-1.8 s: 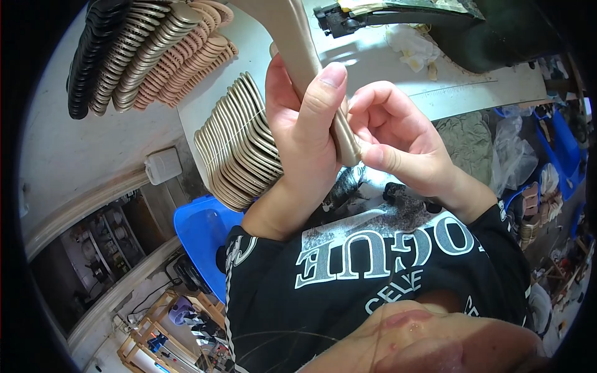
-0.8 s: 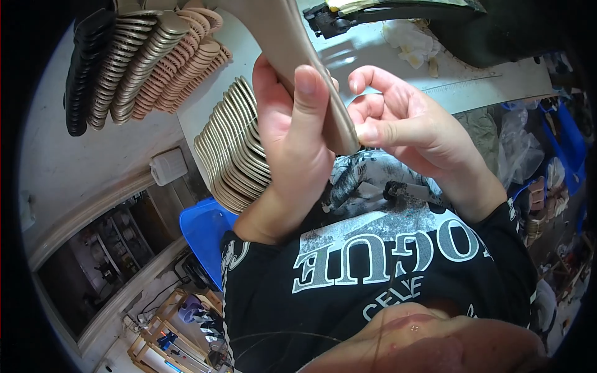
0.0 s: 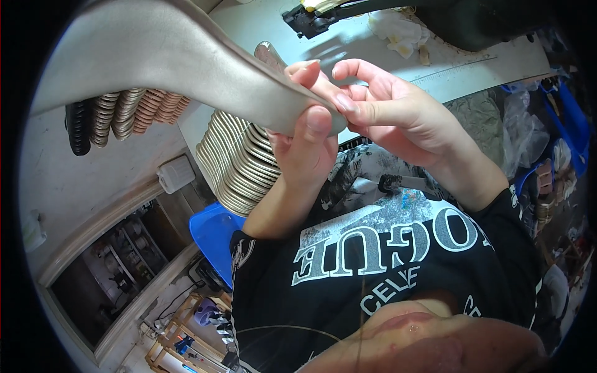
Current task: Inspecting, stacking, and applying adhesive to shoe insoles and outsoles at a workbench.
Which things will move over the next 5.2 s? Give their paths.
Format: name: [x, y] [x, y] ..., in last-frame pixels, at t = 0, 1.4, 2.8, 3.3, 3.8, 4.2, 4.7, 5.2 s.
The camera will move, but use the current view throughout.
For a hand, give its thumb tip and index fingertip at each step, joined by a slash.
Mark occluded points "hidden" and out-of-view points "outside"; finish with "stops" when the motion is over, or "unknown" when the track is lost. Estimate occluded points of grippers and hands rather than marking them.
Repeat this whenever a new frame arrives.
gold insole with pink underside: [210, 75] [233, 59] [197, 77] [163, 107] [274, 122] [259, 120] [252, 99] [246, 99]
gold insole with pink underside: [271, 59] [271, 59] [271, 59] [271, 59] [271, 59] [271, 59] [271, 59] [291, 68]
left hand: [314, 130]/[312, 59] [257, 100]/[308, 65] [255, 113]/[287, 74] [260, 121]/[271, 78] [303, 95]/[304, 52] [287, 83]/[266, 45] [243, 63]/[221, 42] [227, 72]/[232, 65]
right hand: [356, 111]/[332, 73] [353, 108]/[337, 103] [338, 124]/[330, 103] [316, 99]/[311, 83] [337, 73]/[302, 70] [255, 33]/[273, 45] [238, 41]/[241, 28] outside

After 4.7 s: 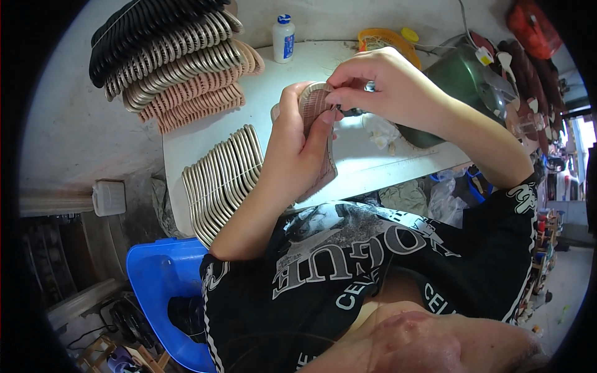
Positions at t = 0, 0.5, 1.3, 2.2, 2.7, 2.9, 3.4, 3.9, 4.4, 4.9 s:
gold insole with pink underside: [320, 140] [281, 141] [268, 142] [295, 148] [301, 147] [295, 144] [294, 139] [282, 137] [287, 132] [292, 135]
gold insole with pink underside: [276, 115] [284, 126] [297, 143] [309, 139] [310, 135] [304, 130] [302, 125] [288, 123] [291, 120] [297, 120]
white glue bottle with blue cap: [284, 40] [284, 40] [284, 40] [284, 40] [284, 40] [284, 40] [284, 40] [284, 40] [290, 33] [298, 68]
left hand: [332, 114]/[318, 90] [276, 112]/[278, 109] [250, 112]/[249, 111] [289, 116]/[307, 114] [298, 125]/[299, 112] [291, 120]/[293, 112] [287, 118]/[291, 114] [265, 116]/[276, 112] [267, 113]/[278, 109] [274, 114]/[285, 116]
right hand: [340, 99]/[337, 91] [290, 59]/[306, 44] [327, 177]/[328, 173] [342, 128]/[341, 122] [308, 92]/[311, 93] [299, 90]/[305, 90] [292, 62]/[300, 69] [276, 61]/[291, 63] [282, 32]/[291, 24] [318, 82]/[290, 64]

